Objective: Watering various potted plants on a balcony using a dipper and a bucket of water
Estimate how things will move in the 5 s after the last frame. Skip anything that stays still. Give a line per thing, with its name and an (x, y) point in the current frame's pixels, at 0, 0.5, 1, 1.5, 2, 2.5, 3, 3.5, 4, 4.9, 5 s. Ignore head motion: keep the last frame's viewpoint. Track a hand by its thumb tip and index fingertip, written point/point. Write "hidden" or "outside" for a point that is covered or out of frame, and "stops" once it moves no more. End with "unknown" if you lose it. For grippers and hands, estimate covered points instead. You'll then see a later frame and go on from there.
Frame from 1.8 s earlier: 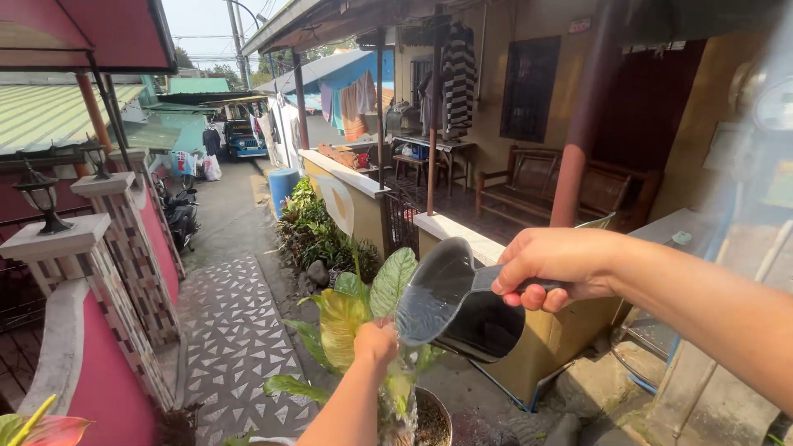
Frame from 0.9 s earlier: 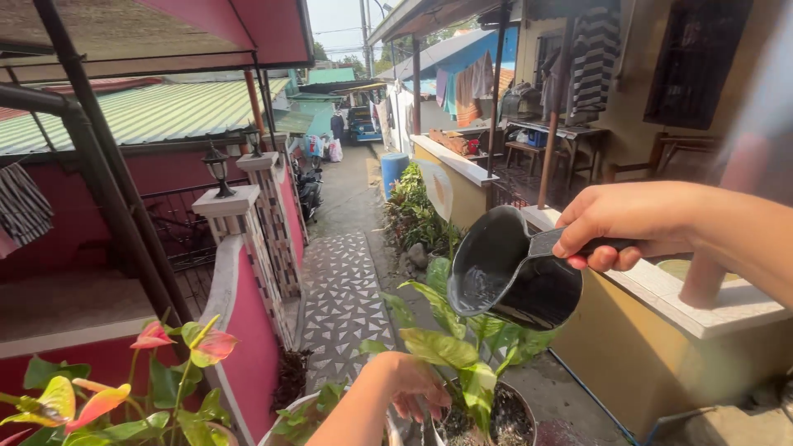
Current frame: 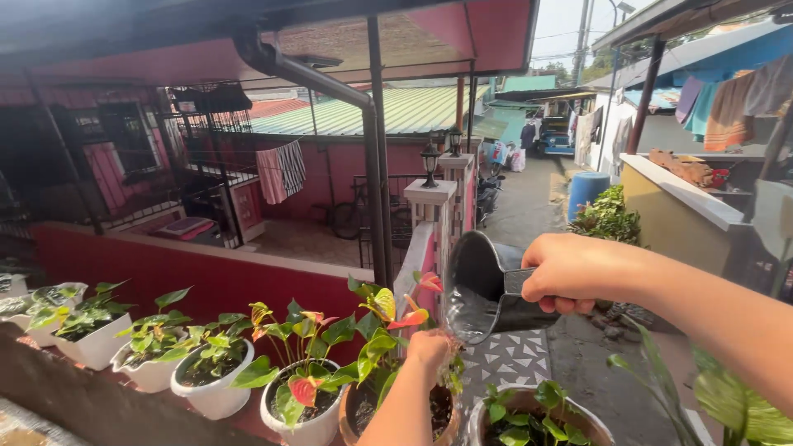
black plastic water dipper: (498, 290) (372, 278) (291, 236) (225, 218) (161, 199) (60, 220) outside outside outside outside outside
left hand: (442, 350)/(450, 338) (354, 333)/(365, 328) (307, 292)/(311, 285) (228, 285)/(245, 277) (214, 266)/(221, 262) (24, 270)/(36, 246) outside outside outside outside outside
right hand: (534, 296)/(547, 295) (402, 278)/(412, 281) (320, 249)/(322, 250) (249, 225)/(252, 226) (173, 236)/(186, 231) (78, 215)/(81, 220) outside outside outside outside outside

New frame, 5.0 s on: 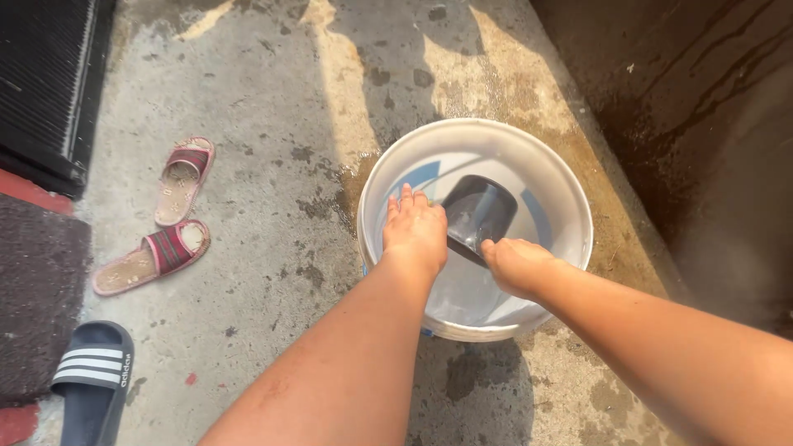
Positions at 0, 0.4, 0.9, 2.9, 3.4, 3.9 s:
black plastic water dipper: (477, 217) (467, 237) (458, 307) hidden outside outside
white plastic bucket: (475, 230) (475, 230) (493, 324) hidden hidden hidden
left hand: (431, 229)/(435, 212) (419, 314)/(411, 272) (415, 380)/(399, 334) unknown
right hand: (501, 262)/(497, 258) (520, 301)/(511, 286) (445, 343)/(456, 351) unknown

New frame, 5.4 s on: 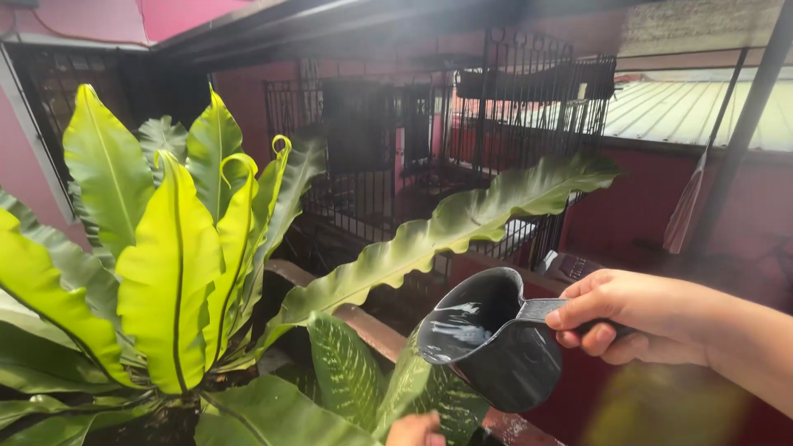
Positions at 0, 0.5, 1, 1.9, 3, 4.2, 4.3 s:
black plastic water dipper: (492, 341) (534, 367) (479, 302) (152, 184) (124, 151) outside outside
left hand: (438, 413)/(439, 427) (436, 382)/(413, 373) (427, 316)/(431, 328) (127, 247)/(150, 212) (157, 255)/(161, 245) outside outside
right hand: (549, 327)/(572, 328) (584, 359)/(605, 363) (530, 282)/(547, 287) (177, 155)/(190, 160) (128, 145)/(138, 149) outside outside

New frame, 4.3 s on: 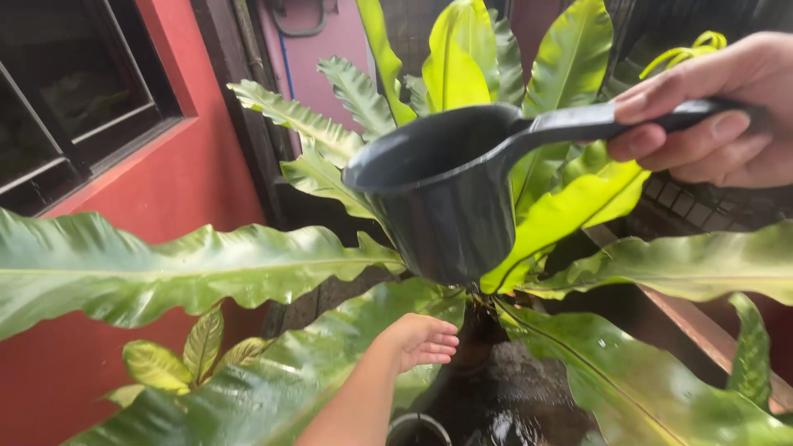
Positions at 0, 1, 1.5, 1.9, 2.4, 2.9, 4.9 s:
black plastic water dipper: (440, 192) (507, 297) (462, 330) outside outside outside hidden
left hand: (451, 327)/(456, 333) (464, 354)/(472, 348) outside unknown
right hand: (633, 114)/(642, 130) (539, 307)/(546, 315) (507, 328)/(526, 335) outside outside outside unknown

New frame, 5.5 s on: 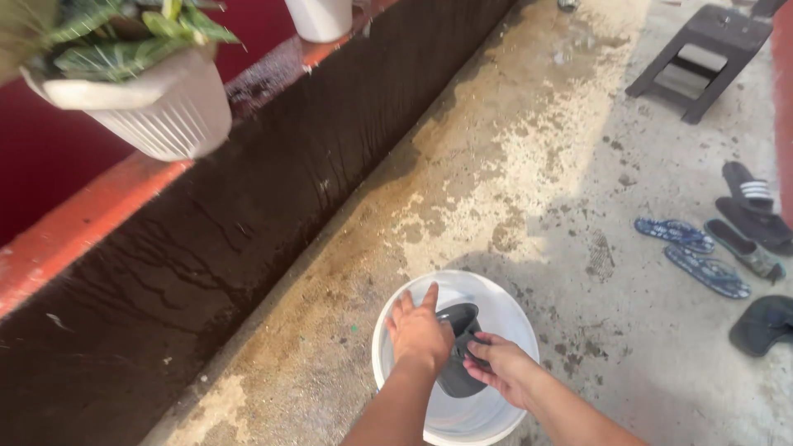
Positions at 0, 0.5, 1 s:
left hand: (440, 325)/(431, 283) (438, 323)/(440, 291) (461, 283)/(465, 278)
right hand: (469, 343)/(472, 334) (451, 319)/(454, 317) (525, 286)/(514, 270)

